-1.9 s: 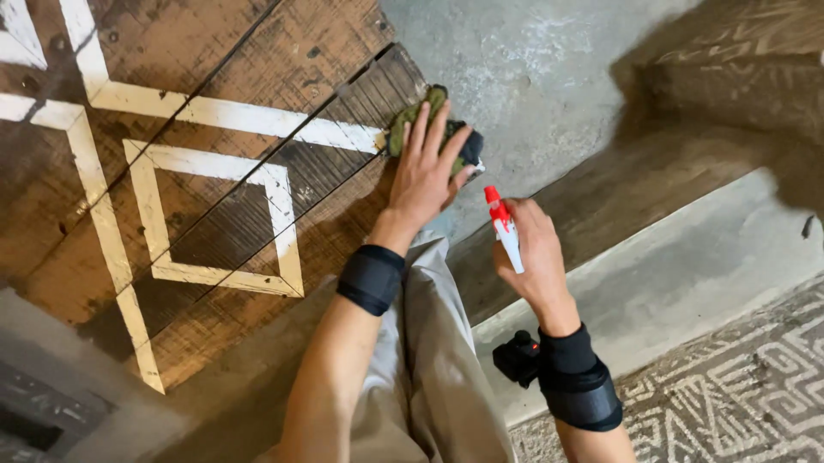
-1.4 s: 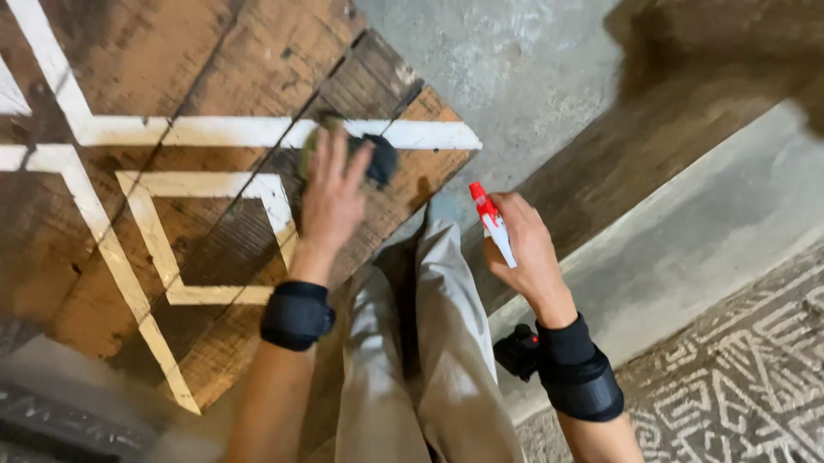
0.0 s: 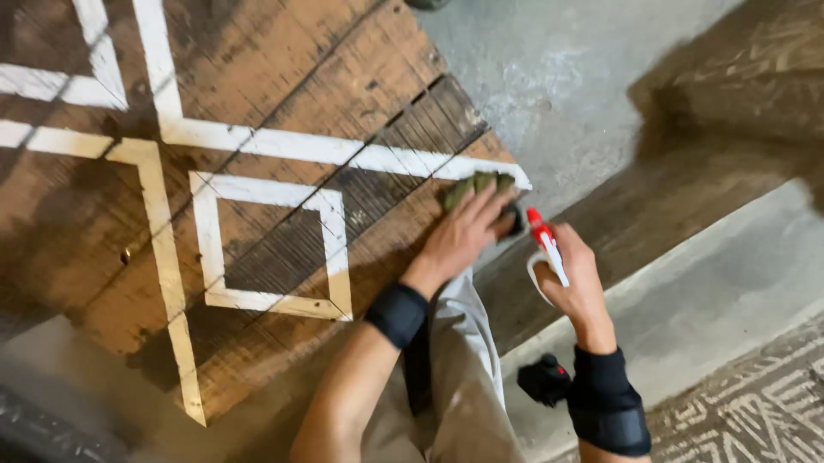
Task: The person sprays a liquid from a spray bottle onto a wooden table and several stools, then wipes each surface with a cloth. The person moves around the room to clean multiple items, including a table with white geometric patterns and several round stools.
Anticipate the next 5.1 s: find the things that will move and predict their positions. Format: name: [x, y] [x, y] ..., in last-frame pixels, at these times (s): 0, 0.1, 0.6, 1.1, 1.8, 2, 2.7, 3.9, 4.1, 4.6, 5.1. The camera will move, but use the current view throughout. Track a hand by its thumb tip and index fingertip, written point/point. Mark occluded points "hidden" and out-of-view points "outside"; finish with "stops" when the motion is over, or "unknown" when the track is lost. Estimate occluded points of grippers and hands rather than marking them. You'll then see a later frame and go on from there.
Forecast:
green and black cloth: [483, 205] [462, 227] [450, 194] [400, 220] [340, 246] [368, 290] [328, 334] [276, 366] [208, 382] [207, 432] [184, 389]
white spray bottle with red nozzle: [547, 256] [549, 265] [506, 300] [474, 345] [446, 368] [424, 378] [377, 428] outside outside outside outside
left hand: [487, 218]/[511, 206] [464, 250]/[482, 242] [448, 214]/[477, 194] [399, 238]/[425, 212] [337, 266]/[366, 237] [365, 302]/[390, 289] [315, 348]/[352, 344] [271, 379]/[293, 378] [204, 390]/[227, 383] [205, 442]/[226, 444] [185, 393]/[198, 388]
right hand: [545, 262]/[542, 239] [545, 273]/[546, 253] [505, 306]/[501, 279] [469, 351]/[471, 332] [443, 373]/[442, 359] [420, 378]/[421, 369] [372, 428]/[371, 413] outside outside outside outside

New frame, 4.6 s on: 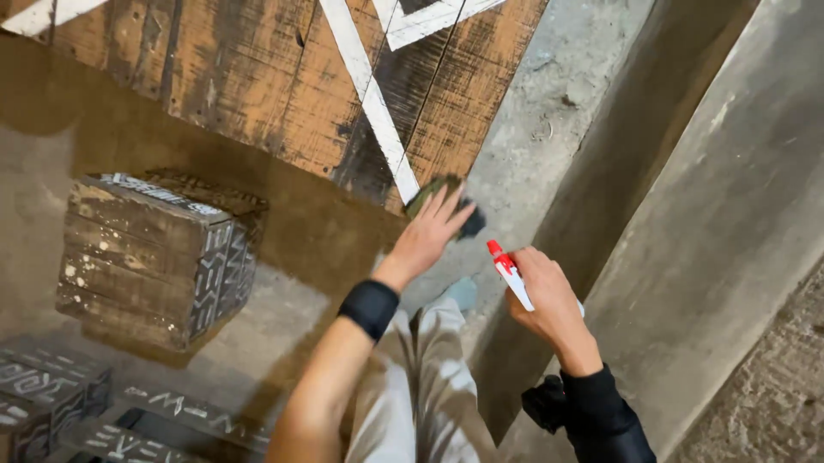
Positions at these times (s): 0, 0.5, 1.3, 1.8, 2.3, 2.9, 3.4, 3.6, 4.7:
green and black cloth: [444, 207] [398, 185] [362, 138] [348, 67] outside outside outside outside outside
white spray bottle with red nozzle: [519, 280] [477, 314] [480, 218] [503, 90] outside outside outside outside outside
left hand: [446, 229]/[472, 204] [399, 198]/[413, 168] [366, 146]/[366, 105] [367, 77]/[362, 43] outside outside outside outside outside
right hand: [513, 283]/[510, 265] [475, 322]/[475, 304] [475, 219]/[471, 206] [494, 92]/[495, 82] outside outside outside outside outside

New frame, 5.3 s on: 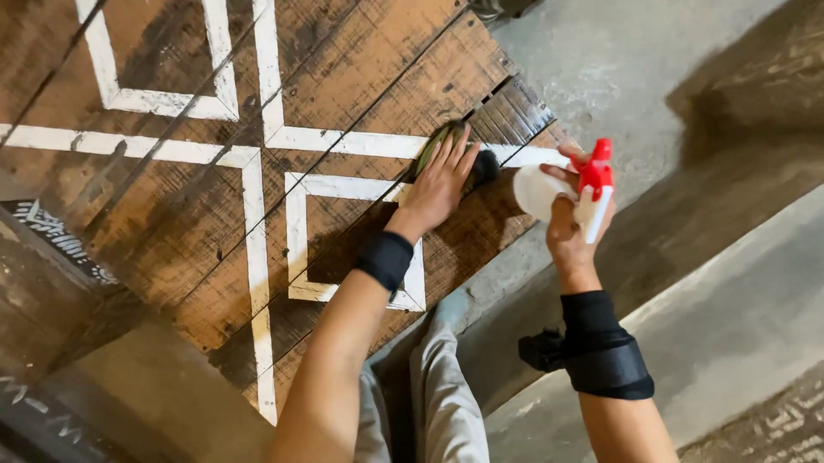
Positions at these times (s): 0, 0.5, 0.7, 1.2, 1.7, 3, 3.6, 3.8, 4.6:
green and black cloth: [456, 158] [353, 177] [385, 196] [297, 232] [293, 227] [299, 219] [372, 223] [330, 276] [268, 234]
white spray bottle with red nozzle: [573, 192] [547, 201] [544, 203] [493, 239] [360, 303] [322, 380] [326, 367] [325, 371] [197, 400]
left hand: [454, 180]/[474, 145] [357, 191]/[362, 155] [385, 207]/[408, 181] [294, 248]/[302, 212] [301, 253]/[306, 214] [304, 248]/[321, 213] [361, 229]/[393, 231] [324, 292]/[351, 296] [255, 248]/[287, 242]
right hand: [567, 204]/[575, 156] [541, 208]/[551, 165] [540, 209]/[551, 164] [496, 239]/[484, 198] [359, 311]/[367, 274] [320, 380]/[334, 351] [325, 360]/[350, 362] [325, 362]/[347, 364] [190, 394]/[212, 377]

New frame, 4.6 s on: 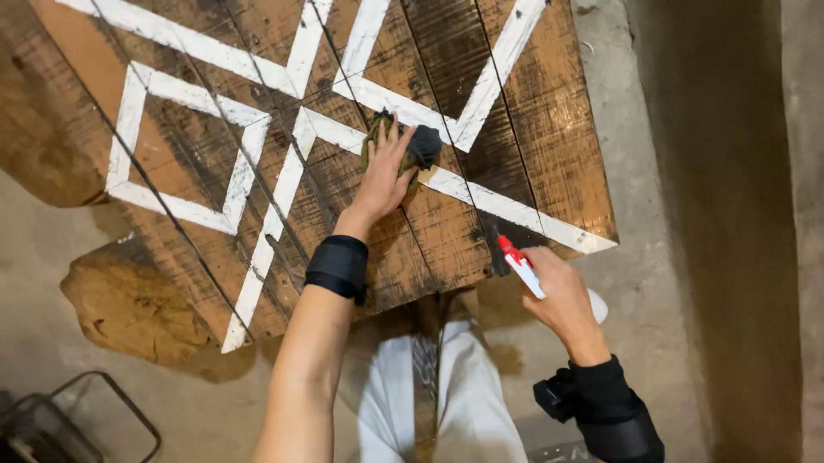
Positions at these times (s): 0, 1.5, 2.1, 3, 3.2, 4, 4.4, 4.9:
green and black cloth: [400, 147] [483, 243] [376, 260] [421, 261] [385, 273] [26, 395] outside outside
white spray bottle with red nozzle: [538, 277] [506, 336] [406, 414] [390, 375] [382, 379] outside outside outside
left hand: [412, 172]/[415, 126] [474, 261]/[508, 270] [363, 266]/[401, 279] [416, 277]/[455, 283] [373, 280]/[406, 303] [20, 399]/[38, 368] outside outside
right hand: [528, 282]/[522, 252] [506, 334]/[522, 310] [406, 413]/[429, 391] [387, 376]/[404, 355] [381, 379]/[399, 357] outside outside outside

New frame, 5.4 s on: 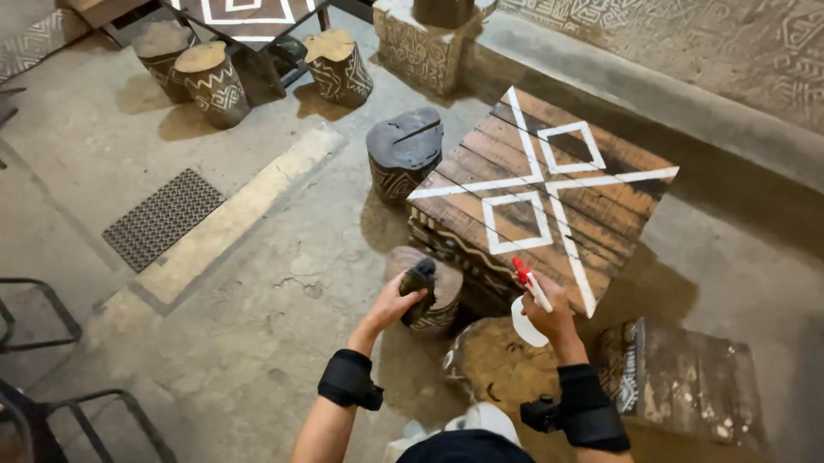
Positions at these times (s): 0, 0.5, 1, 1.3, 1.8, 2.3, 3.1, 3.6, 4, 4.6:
green and black cloth: [417, 289] [377, 243] [283, 188] [284, 154] [317, 135] [376, 128] [431, 158] [473, 160] [474, 175] [503, 185]
white spray bottle with red nozzle: [530, 302] [448, 263] [367, 179] [352, 163] [347, 181] [405, 178] [452, 187] [512, 180] [524, 205] [525, 201]
left hand: [425, 293]/[425, 276] [378, 250]/[378, 226] [286, 177]/[289, 171] [287, 146]/[293, 143] [316, 140]/[330, 126] [374, 132]/[384, 115] [428, 163]/[431, 152] [469, 169]/[480, 159] [467, 183]/[480, 177] [499, 191]/[510, 187]
right hand: [528, 293]/[519, 274] [443, 252]/[438, 239] [361, 168]/[356, 158] [346, 155]/[346, 144] [350, 169]/[357, 162] [406, 166]/[415, 159] [450, 186]/[456, 183] [512, 178]/[521, 177] [524, 204]/[538, 204] [524, 200]/[536, 200]

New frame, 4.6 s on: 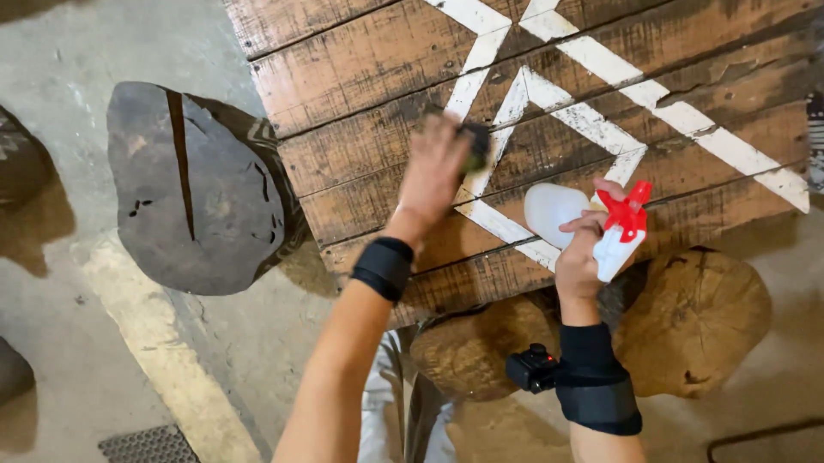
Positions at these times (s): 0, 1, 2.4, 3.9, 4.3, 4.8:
green and black cloth: [453, 145] [486, 239] [620, 180] [382, 321] [382, 284] [432, 287]
white spray bottle with red nozzle: [592, 223] [590, 229] outside [519, 283] [493, 226] [496, 229]
left hand: [461, 165]/[469, 136] [478, 256]/[505, 231] [605, 212]/[637, 180] [400, 339]/[374, 317] [401, 292]/[386, 269] [428, 299]/[445, 272]
right hand: [587, 222]/[610, 192] [589, 230]/[602, 210] outside [511, 281]/[511, 247] [494, 223]/[483, 191] [489, 226]/[478, 196]

